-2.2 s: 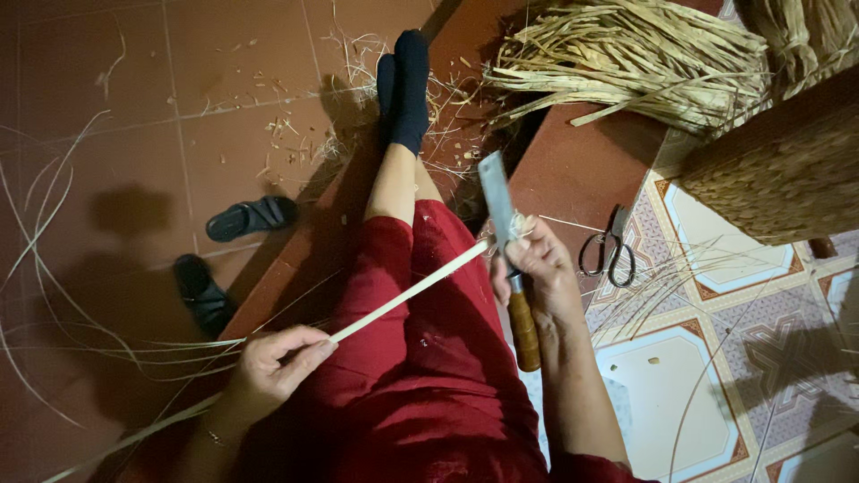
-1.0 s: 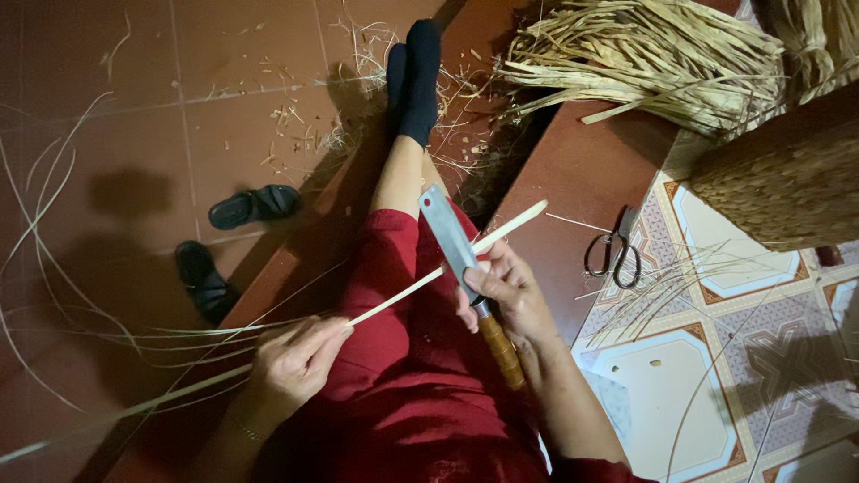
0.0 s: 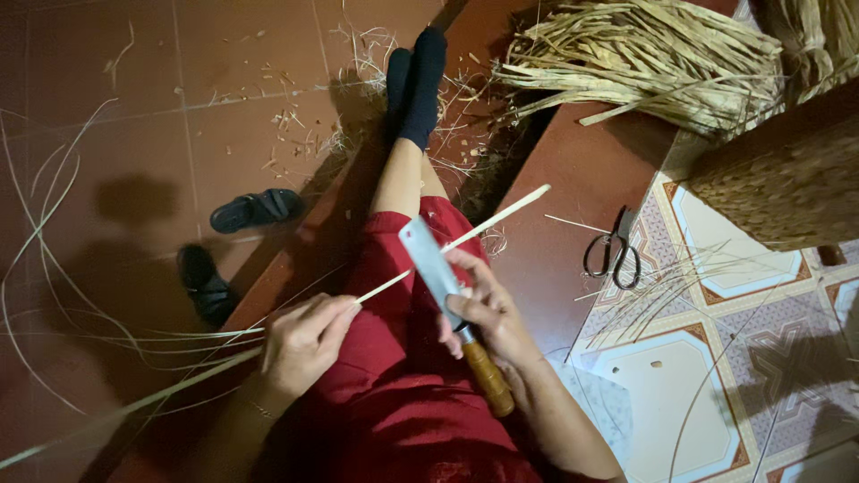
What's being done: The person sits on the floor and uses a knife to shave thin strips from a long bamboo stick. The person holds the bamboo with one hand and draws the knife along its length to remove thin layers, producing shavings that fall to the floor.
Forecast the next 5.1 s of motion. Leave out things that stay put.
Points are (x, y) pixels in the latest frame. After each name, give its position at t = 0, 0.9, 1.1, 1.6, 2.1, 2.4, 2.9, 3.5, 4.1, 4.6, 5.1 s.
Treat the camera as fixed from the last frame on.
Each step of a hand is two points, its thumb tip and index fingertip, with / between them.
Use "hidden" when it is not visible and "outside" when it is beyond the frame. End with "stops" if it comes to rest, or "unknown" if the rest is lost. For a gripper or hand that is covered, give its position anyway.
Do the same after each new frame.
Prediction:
knife with wooden handle: (454, 313) (522, 272) (457, 306) (463, 292) (563, 235) (637, 202) (415, 314) (435, 304) (423, 314) (455, 294) (479, 279)
long bamboo strip: (342, 310) (328, 322) (345, 315) (347, 303) (343, 298) (380, 283) (408, 267) (390, 289) (386, 310) (394, 306) (411, 295)
left hand: (349, 307)/(349, 299) (333, 321)/(334, 312) (356, 310)/(359, 299) (356, 306)/(358, 295) (326, 311)/(331, 304) (263, 335)/(271, 333) (377, 291)/(380, 287) (365, 314)/(373, 310) (357, 335)/(365, 325) (326, 352)/(332, 342) (285, 377)/(291, 362)
right hand: (452, 303)/(444, 256) (526, 253)/(510, 209) (461, 287)/(450, 251) (467, 276)/(455, 242) (569, 219)/(555, 189) (639, 176)/(636, 169) (412, 302)/(398, 276) (437, 293)/(423, 267) (425, 306)/(415, 287) (454, 287)/(447, 269) (478, 271)/(475, 256)

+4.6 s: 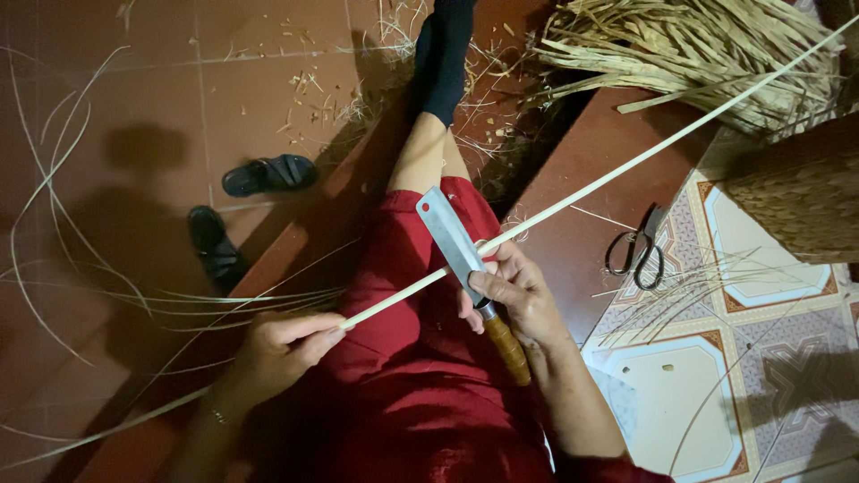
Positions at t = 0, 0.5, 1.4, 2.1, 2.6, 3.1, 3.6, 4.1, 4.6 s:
knife with wooden handle: (475, 284) (502, 271) (429, 306) (502, 262) (434, 305) (429, 308) (475, 277) (418, 315) (475, 282)
long bamboo strip: (409, 290) (426, 279) (449, 262) (439, 268) (430, 255) (425, 271) (418, 269) (437, 266) (406, 292)
left hand: (337, 331)/(344, 321) (294, 352)/(300, 338) (378, 310)/(390, 297) (317, 339)/(328, 329) (350, 312)/(354, 301) (367, 307)/(369, 296) (349, 319)/(348, 301) (385, 304)/(390, 295) (357, 331)/(360, 314)
right hand: (475, 277)/(469, 258) (502, 262)/(499, 247) (427, 298)/(422, 283) (504, 256)/(501, 239) (432, 294)/(426, 242) (429, 296)/(410, 260) (472, 264)/(463, 235) (418, 304)/(409, 279) (476, 273)/(469, 256)

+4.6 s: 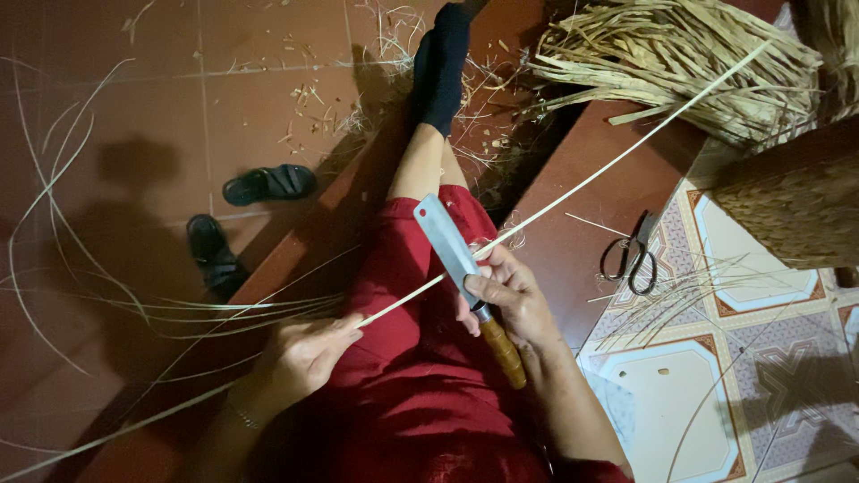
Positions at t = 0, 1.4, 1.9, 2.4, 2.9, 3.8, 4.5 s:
knife with wooden handle: (470, 288) (418, 316) (478, 284) (456, 297) (463, 297) (429, 328) (479, 290)
long bamboo strip: (403, 299) (379, 305) (353, 329) (351, 323) (352, 322) (340, 315) (331, 324)
left hand: (354, 338)/(357, 321) (382, 309)/(391, 297) (341, 337)/(353, 323) (354, 330)/(361, 314) (358, 328)/(365, 314) (357, 310)/(365, 295) (343, 322)/(350, 307)
right hand: (470, 280)/(464, 263) (420, 304)/(412, 291) (477, 275)/(469, 268) (456, 285)/(450, 271) (464, 287)/(450, 276) (431, 316)/(422, 262) (475, 279)/(466, 234)

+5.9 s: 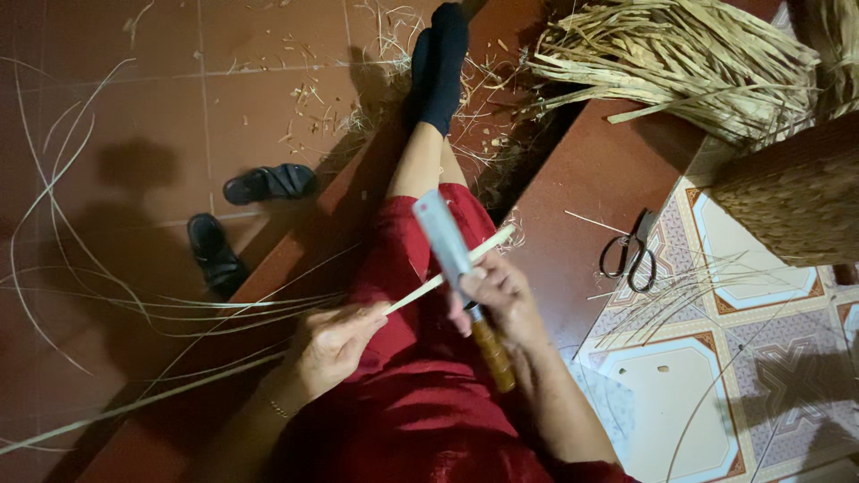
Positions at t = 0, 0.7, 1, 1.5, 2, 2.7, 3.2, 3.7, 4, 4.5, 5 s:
knife with wooden handle: (464, 288) (457, 302) (520, 267) (527, 309) (507, 309) (452, 317) (492, 293) (523, 283) (491, 302) (487, 309) (507, 300)
long bamboo strip: (336, 335) (339, 336) (332, 335) (340, 294) (327, 296) (353, 309) (354, 313) (345, 311) (342, 319) (338, 323) (339, 328)
left hand: (378, 322)/(385, 305) (374, 331)/(379, 312) (359, 331)/(367, 314) (376, 286)/(381, 276) (388, 275)/(386, 267) (391, 298)/(392, 287) (375, 309)/(381, 295) (357, 311)/(360, 299) (403, 307)/(405, 284) (436, 272)/(434, 278) (427, 296)/(432, 285)
right hand: (462, 282)/(453, 273) (463, 288)/(455, 270) (526, 252)/(520, 235) (552, 274)/(523, 233) (521, 284)/(491, 246) (452, 304)/(446, 263) (485, 281)/(481, 262) (522, 262)/(518, 252) (491, 285)/(481, 268) (487, 296)/(471, 272) (506, 280)/(494, 266)

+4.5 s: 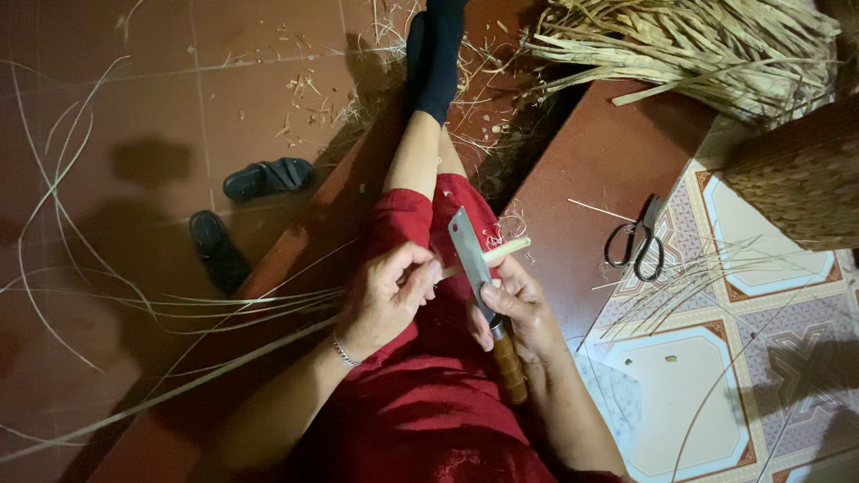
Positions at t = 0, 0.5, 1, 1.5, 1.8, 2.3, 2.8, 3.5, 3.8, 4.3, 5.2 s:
knife with wooden handle: (487, 302) (507, 293) (459, 314) (514, 256) (644, 245) (545, 293) (522, 292) (483, 282) (486, 283) (491, 304) (489, 323)
long bamboo strip: (336, 319) (338, 323) (323, 314) (311, 318) (304, 309) (300, 277) (302, 281) (302, 305) (282, 278) (281, 290) (286, 291)
left hand: (434, 266)/(433, 272) (427, 289)/(431, 278) (406, 276)/(410, 275) (396, 282)/(400, 280) (385, 277)/(389, 269) (370, 262)/(367, 257) (364, 271)/(361, 270) (433, 281)/(434, 270) (421, 243)/(417, 245) (451, 263)/(450, 259) (458, 286)/(454, 282)
right hand: (486, 289)/(470, 265) (506, 272)/(494, 257) (456, 316)/(479, 248) (511, 263)/(523, 221) (646, 223)/(672, 193) (553, 262)/(534, 229) (513, 268)/(496, 253) (459, 272)/(454, 277) (484, 255)/(478, 241) (514, 278)/(471, 262) (513, 306)/(465, 289)

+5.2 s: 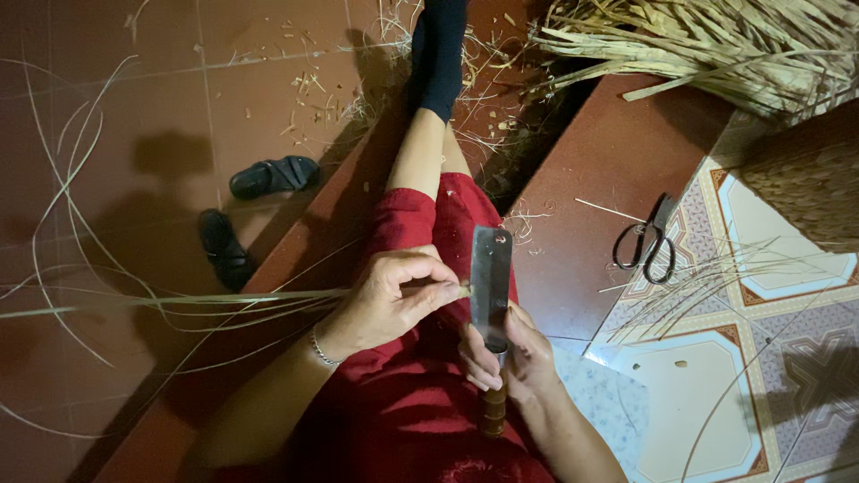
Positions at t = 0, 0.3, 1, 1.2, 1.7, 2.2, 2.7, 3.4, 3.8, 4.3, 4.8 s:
knife with wooden handle: (491, 329) (491, 332) (493, 307) (530, 293) (551, 299) (550, 291) stops
long bamboo strip: (282, 295) (282, 295) (309, 303) (320, 305) (395, 297) (403, 289) (406, 279) (332, 292) (300, 291) (298, 306) (297, 307)
black scissors: (650, 241) (650, 241) (650, 241) (650, 241) (650, 241) (645, 249) (646, 255) (521, 298) (490, 294) (481, 292) (477, 283)
left hand: (459, 291)/(455, 287) (460, 295)/(453, 293) (455, 280)/(458, 277) (449, 273)/(458, 265) (467, 278)/(477, 268) (452, 274)/(458, 269) (416, 278)/(421, 276) (468, 251)/(466, 248) (461, 253)/(465, 250) (458, 259)/(457, 262) (456, 261)/(454, 267)
right hand: (517, 312)/(467, 293) (516, 315)/(466, 298) (507, 294)/(479, 268) (524, 260)/(527, 230) (531, 286)/(561, 259) (646, 253)/(665, 249) (643, 254)/(683, 246) (530, 285)/(511, 286) (469, 309)/(487, 261) (466, 291)/(476, 273) (463, 289)/(477, 258)

